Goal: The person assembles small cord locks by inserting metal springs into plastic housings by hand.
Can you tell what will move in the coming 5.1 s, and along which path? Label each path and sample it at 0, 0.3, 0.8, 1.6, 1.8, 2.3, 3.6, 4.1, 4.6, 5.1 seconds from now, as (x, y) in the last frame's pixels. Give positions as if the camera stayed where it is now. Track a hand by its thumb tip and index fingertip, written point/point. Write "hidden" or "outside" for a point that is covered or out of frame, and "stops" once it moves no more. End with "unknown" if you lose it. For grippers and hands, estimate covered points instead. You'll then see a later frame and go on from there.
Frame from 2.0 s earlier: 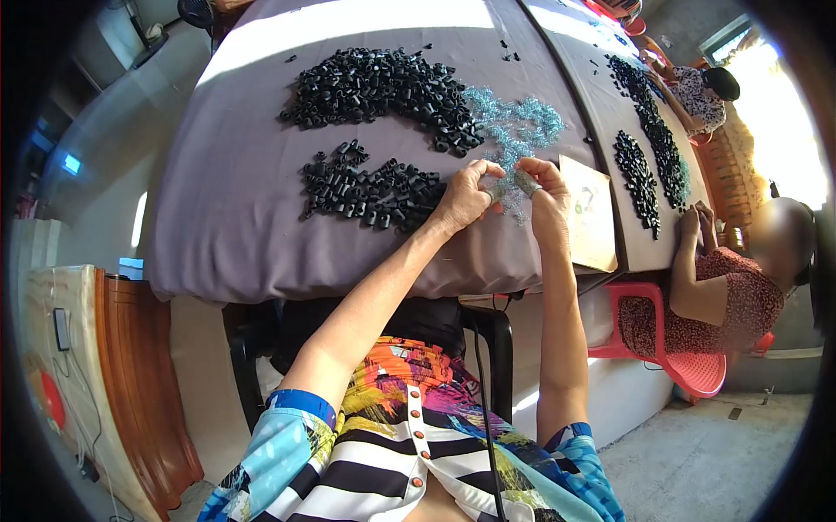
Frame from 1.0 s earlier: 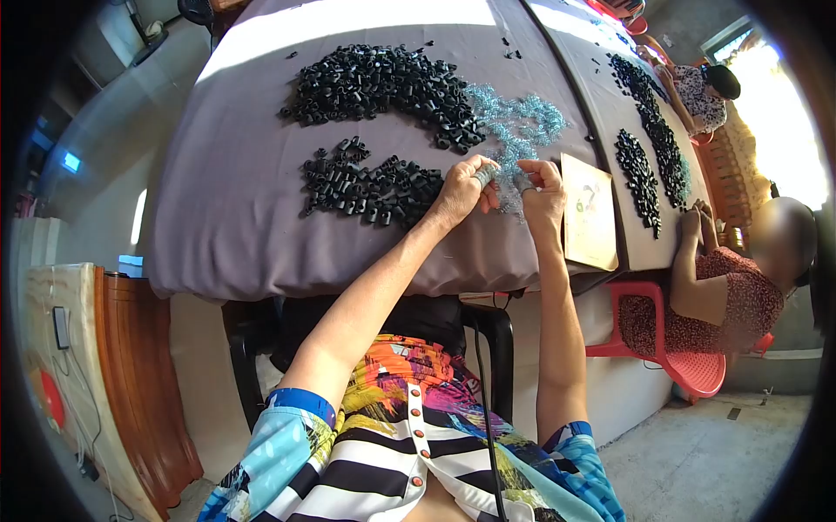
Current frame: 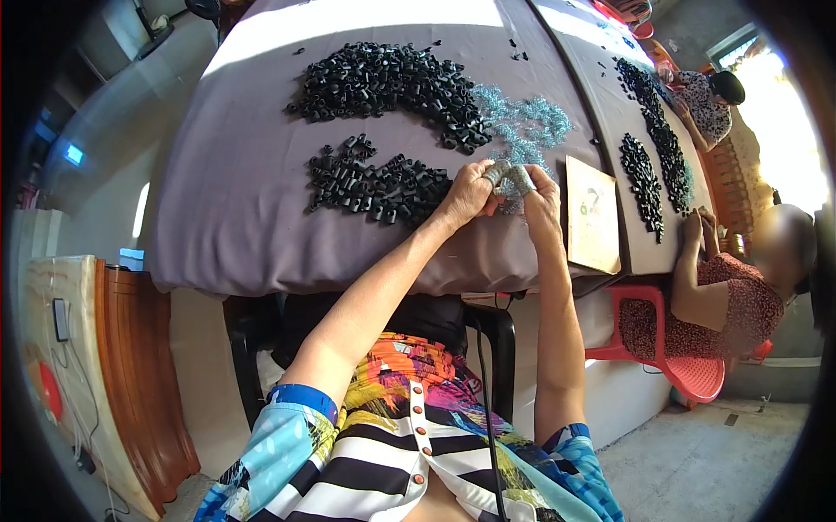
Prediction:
right hand: (516, 177)/(508, 174) (522, 179)/(514, 169) (523, 181)/(517, 171) (530, 186)/(529, 175) (524, 182)/(526, 190) (531, 195)/(523, 175) (527, 188)/(523, 189) (529, 195)/(525, 181) (528, 213)/(529, 204) (522, 205)/(516, 181)

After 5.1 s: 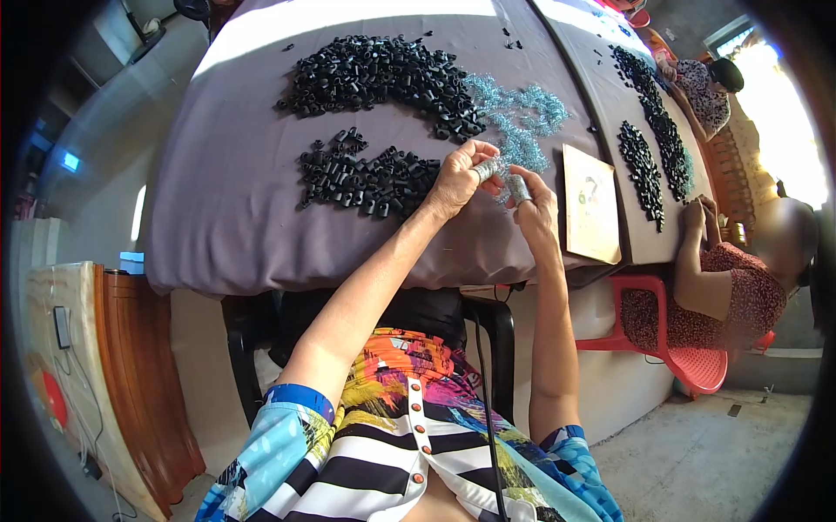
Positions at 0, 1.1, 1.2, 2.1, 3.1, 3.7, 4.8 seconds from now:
right hand: (518, 195)/(512, 171) (520, 202)/(507, 178) (521, 200)/(510, 177) (515, 184)/(513, 174) (529, 177)/(521, 179) (510, 190)/(507, 188) (534, 201)/(532, 175)

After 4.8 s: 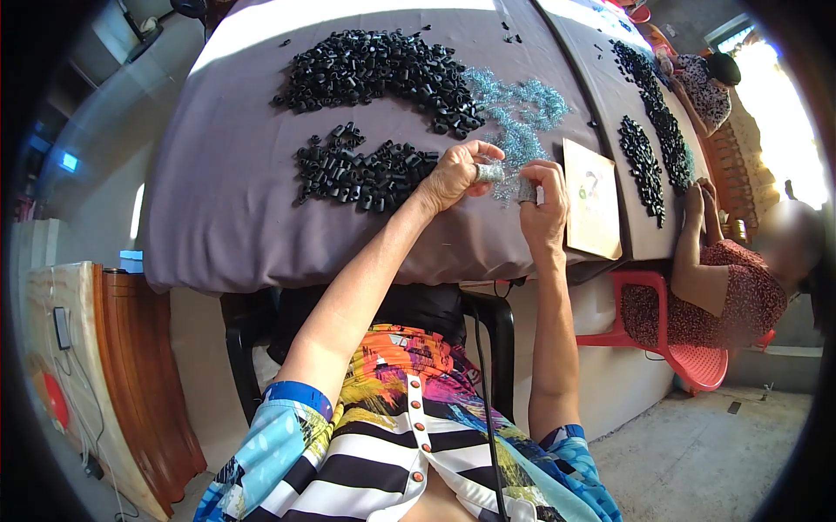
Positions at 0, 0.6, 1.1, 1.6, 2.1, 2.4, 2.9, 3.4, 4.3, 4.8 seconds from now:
left hand: (494, 173)/(501, 156) (492, 158)/(496, 148) stops
right hand: (534, 196)/(531, 170) (512, 198)/(510, 181) (500, 186)/(507, 182) (507, 209)/(503, 189) (502, 191)/(496, 177) (508, 195)/(507, 179) (502, 190)/(499, 176) (507, 193)/(507, 175) (507, 196)/(503, 181) (518, 188)/(514, 181)

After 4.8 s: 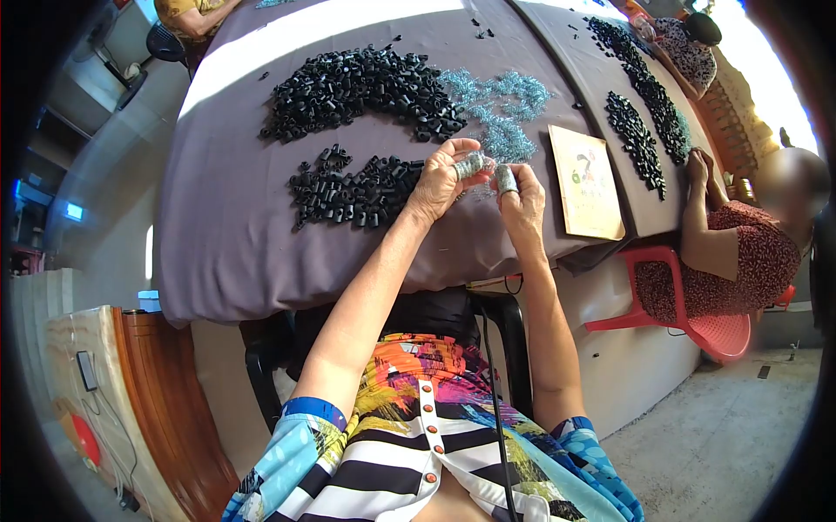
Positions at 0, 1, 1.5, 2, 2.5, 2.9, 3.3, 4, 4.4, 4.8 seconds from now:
left hand: (477, 159)/(476, 141) (481, 167)/(484, 153) (476, 161)/(483, 157) (471, 156)/(475, 152) stops
right hand: (506, 183)/(501, 176) (494, 162)/(490, 164) (496, 167)/(493, 162) (499, 173)/(495, 159) (496, 174)/(496, 163) (504, 166)/(496, 159) (496, 164)/(488, 174) (499, 171)/(495, 160) (498, 181)/(491, 165) (497, 179)/(490, 162)

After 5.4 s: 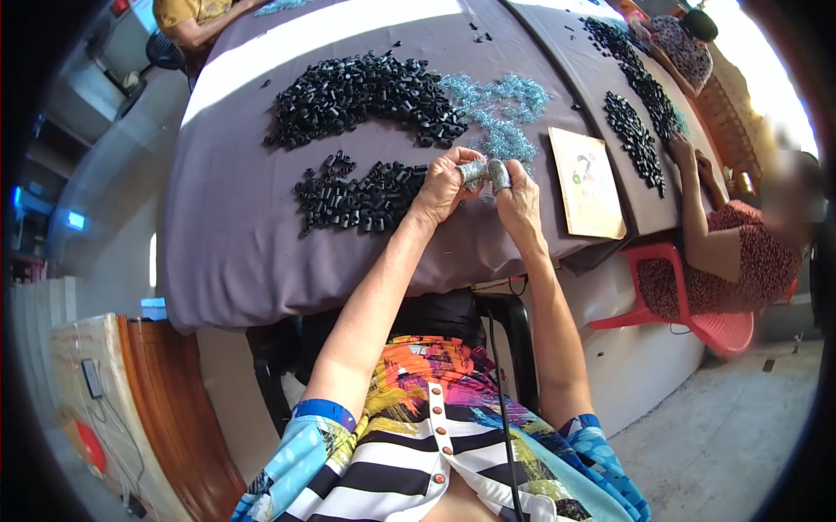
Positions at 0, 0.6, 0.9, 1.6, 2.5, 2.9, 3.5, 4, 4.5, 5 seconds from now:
right hand: (499, 171)/(500, 174) (499, 177)/(493, 183) (516, 165)/(510, 185) (490, 179)/(491, 164) (493, 178)/(492, 169) (483, 178)/(485, 169) (497, 170)/(492, 166) (489, 178)/(488, 166) (488, 178)/(489, 166) (492, 167)/(490, 172)

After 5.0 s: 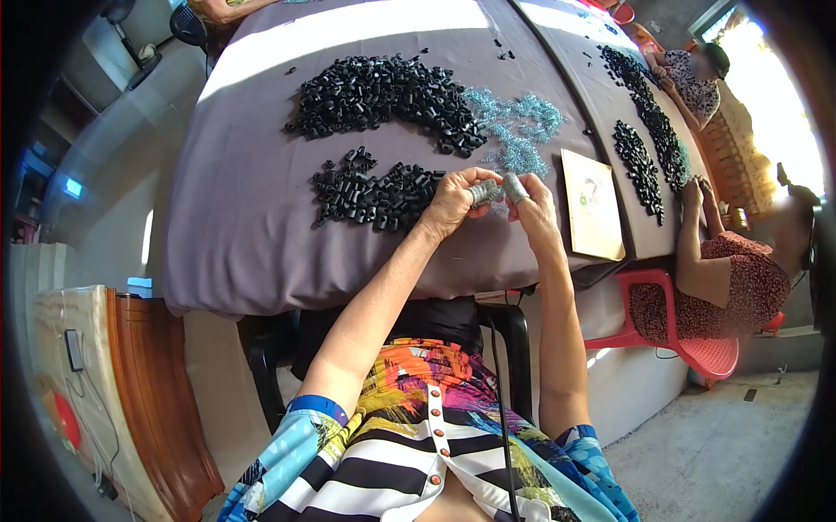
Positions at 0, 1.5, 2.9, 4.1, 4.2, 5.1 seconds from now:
left hand: (490, 187)/(500, 181) (488, 188)/(497, 182) (486, 190)/(499, 184) (487, 183)/(488, 176) (484, 179)/(485, 173) (492, 187)/(497, 172)
right hand: (510, 180)/(506, 185) (512, 185)/(503, 184) (507, 194)/(504, 194) (500, 195)/(500, 187) (504, 186)/(506, 186) (506, 193)/(501, 178)

